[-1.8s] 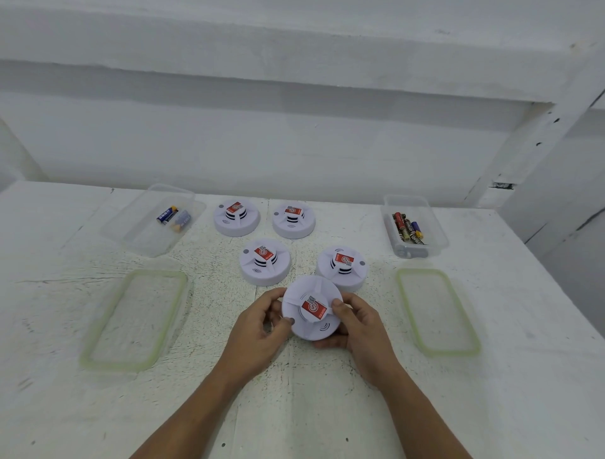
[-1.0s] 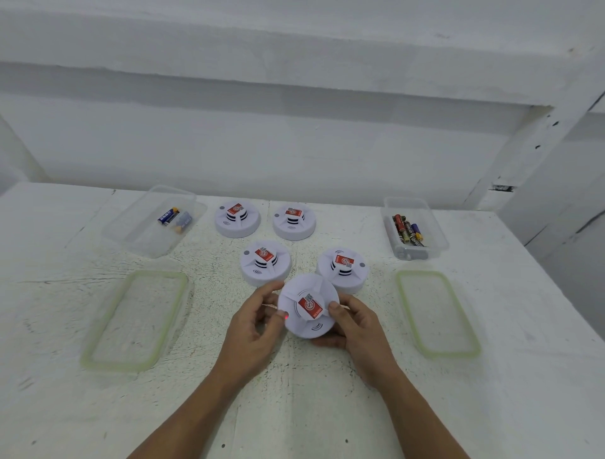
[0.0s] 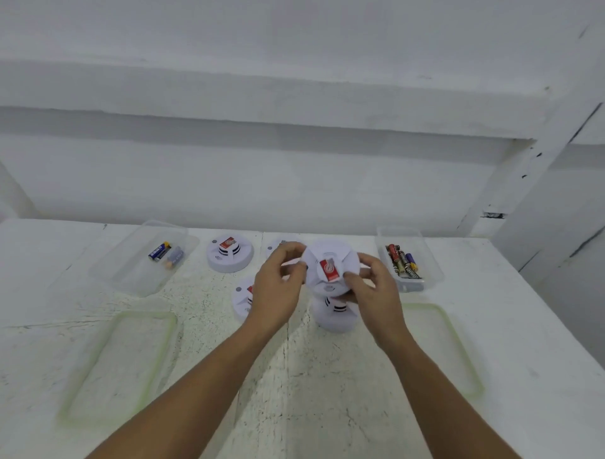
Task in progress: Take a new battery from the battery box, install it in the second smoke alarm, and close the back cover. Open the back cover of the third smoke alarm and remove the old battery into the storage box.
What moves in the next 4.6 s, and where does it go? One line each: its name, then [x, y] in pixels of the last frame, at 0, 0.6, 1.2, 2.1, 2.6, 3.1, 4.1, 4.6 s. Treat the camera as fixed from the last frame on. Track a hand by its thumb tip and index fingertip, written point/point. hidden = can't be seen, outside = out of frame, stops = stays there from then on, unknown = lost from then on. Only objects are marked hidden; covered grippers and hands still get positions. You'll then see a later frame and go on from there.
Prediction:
white round smoke alarm: [330, 267] [344, 244] [344, 250] stops
white round smoke alarm: [245, 298] [245, 298] [245, 298] [260, 298] [267, 307] [294, 354] [292, 372] [294, 371]
white back cover plate: hidden hidden hidden hidden hidden [290, 346] [291, 371] [292, 369]
left hand: [301, 264]/[309, 249] [328, 255]/[332, 233] [328, 260]/[333, 239] [242, 290]/[242, 290] [244, 297]/[245, 286] [272, 358]/[265, 346] [307, 429]/[298, 339] [305, 415]/[295, 339]
right hand: [345, 270]/[349, 255] [362, 252]/[364, 239] [356, 260]/[354, 250] [280, 298]/[282, 305] [284, 316]/[287, 296] [316, 373]/[303, 358] [296, 382]/[293, 369] [298, 382]/[286, 358]

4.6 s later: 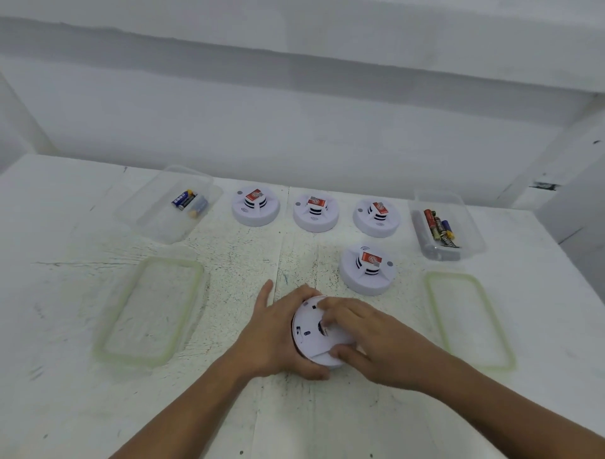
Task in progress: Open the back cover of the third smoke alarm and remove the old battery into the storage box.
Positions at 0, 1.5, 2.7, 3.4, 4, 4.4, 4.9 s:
white round smoke alarm: [322, 331] [337, 337] [337, 333] [330, 333] [326, 334] stops
white back cover plate: [324, 329] [344, 333] [346, 333] [387, 309] [373, 318] [395, 332] [395, 332]
left hand: [336, 374]/[326, 300] [349, 372]/[349, 303] [356, 373]/[351, 314] [344, 386]/[331, 297] [339, 389]/[321, 298] [344, 389]/[319, 291] [324, 334]/[318, 317]
right hand: [331, 343]/[318, 319] [352, 365]/[317, 297] [336, 351]/[340, 315] [384, 318]/[387, 291] [373, 337]/[379, 327] [337, 312]/[337, 308] [336, 316]/[336, 307]

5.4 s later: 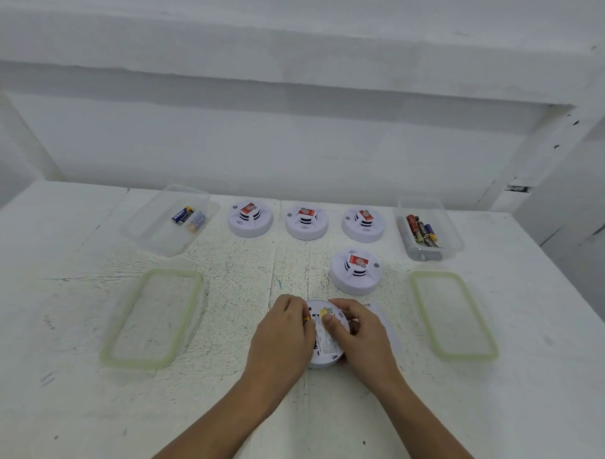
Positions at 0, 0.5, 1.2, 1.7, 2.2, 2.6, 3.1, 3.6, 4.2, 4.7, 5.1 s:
white round smoke alarm: [321, 333] [322, 334] [319, 333] [308, 327] stops
blue and yellow battery: [307, 320] [305, 315] [303, 308] [165, 188] hidden hidden hidden hidden hidden hidden hidden
left hand: [312, 308]/[308, 308] [308, 298]/[304, 305] [306, 309]/[305, 305] [168, 191]/[163, 188] [165, 202]/[171, 205] [174, 210]/[184, 212] [183, 225]/[172, 228] [184, 219]/[188, 210] [295, 327]/[298, 312] [294, 331]/[288, 316] [291, 337]/[290, 324]
right hand: [326, 313]/[325, 304] [327, 312]/[326, 301] [327, 312]/[326, 303] [317, 308]/[320, 298] stops

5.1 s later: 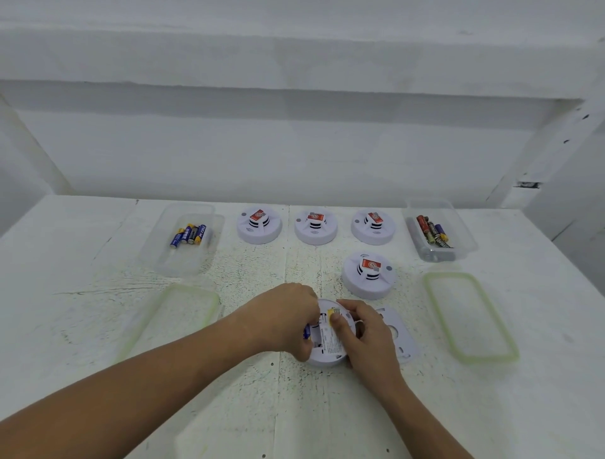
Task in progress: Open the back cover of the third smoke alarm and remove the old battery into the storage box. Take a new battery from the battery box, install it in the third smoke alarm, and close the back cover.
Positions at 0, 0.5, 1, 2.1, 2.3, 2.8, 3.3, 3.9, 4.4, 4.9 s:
white round smoke alarm: [327, 333] [327, 333] [325, 334] [323, 332] [322, 332] [323, 332] [325, 330] [328, 319] stops
blue and yellow battery: [307, 332] [306, 334] [306, 340] hidden hidden hidden [199, 252] stops
red battery: [423, 226] [423, 226] [423, 226] [423, 226] [423, 226] [423, 226] [423, 226] [423, 226] [423, 226] [432, 211]
left hand: [308, 345]/[306, 331] [304, 346]/[306, 334] [304, 348]/[315, 336] [195, 249]/[187, 252] [197, 249]/[187, 253] [190, 249]/[185, 250] [307, 336]/[304, 291] [330, 357]/[314, 294] [338, 358]/[318, 294] [341, 363]/[318, 287]
right hand: [334, 313]/[333, 305] [335, 314]/[333, 307] [333, 313]/[332, 304] [332, 314]/[332, 304] [332, 314]/[332, 304] [333, 315]/[330, 306] [335, 310]/[335, 304] [358, 275]/[359, 279] [432, 214]/[423, 203] [435, 216]/[429, 208]

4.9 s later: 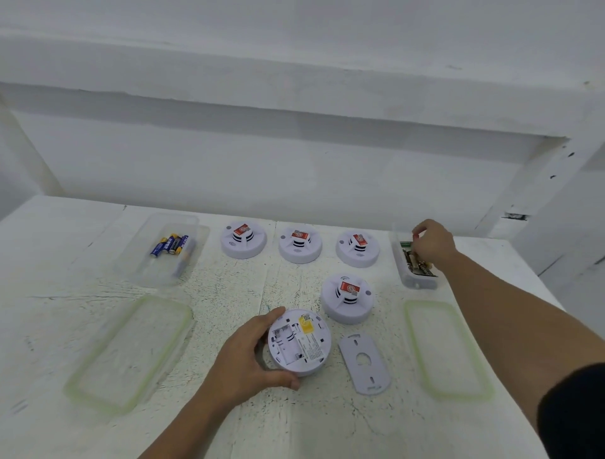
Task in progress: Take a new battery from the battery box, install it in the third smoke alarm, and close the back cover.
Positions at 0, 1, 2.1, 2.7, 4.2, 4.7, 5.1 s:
red battery: [416, 238] [290, 344] [283, 350] stops
black and gold battery: [412, 259] [412, 259] [412, 259] [412, 259] [412, 259] [415, 243] [417, 229]
left hand: [305, 391]/[289, 310] [288, 380]/[282, 316] [288, 378]/[282, 313] [289, 378]/[282, 314] [297, 378]/[288, 308] stops
right hand: [419, 242]/[413, 234] [289, 347]/[285, 339] [293, 360]/[286, 348] [293, 359]/[285, 348] [407, 229]/[397, 232] [419, 256]/[411, 254] [414, 232]/[415, 224]

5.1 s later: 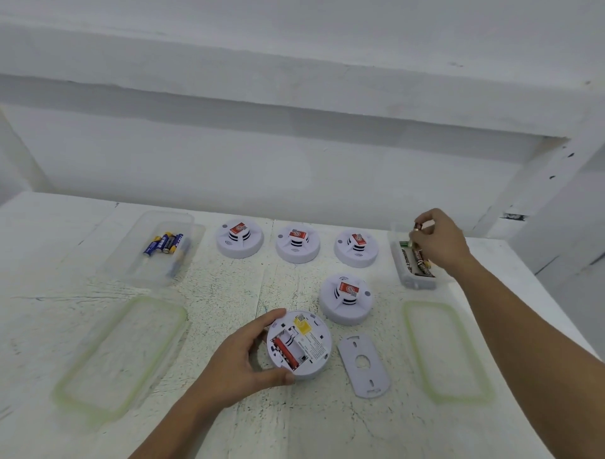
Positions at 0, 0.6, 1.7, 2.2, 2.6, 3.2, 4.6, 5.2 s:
white back cover plate: [364, 365] [364, 365] [364, 365] [364, 365] [364, 365] [342, 351] [325, 335] [302, 344]
black and gold battery: [418, 230] [291, 323] [294, 351] [294, 352] [295, 351] [294, 349] [295, 352] hidden
right hand: [414, 233]/[415, 224] [284, 333]/[287, 321] [285, 333]/[279, 332] [284, 335]/[288, 329] [285, 334]/[289, 329] [318, 346]/[316, 346] [330, 359]/[326, 344] [316, 352]/[305, 345]

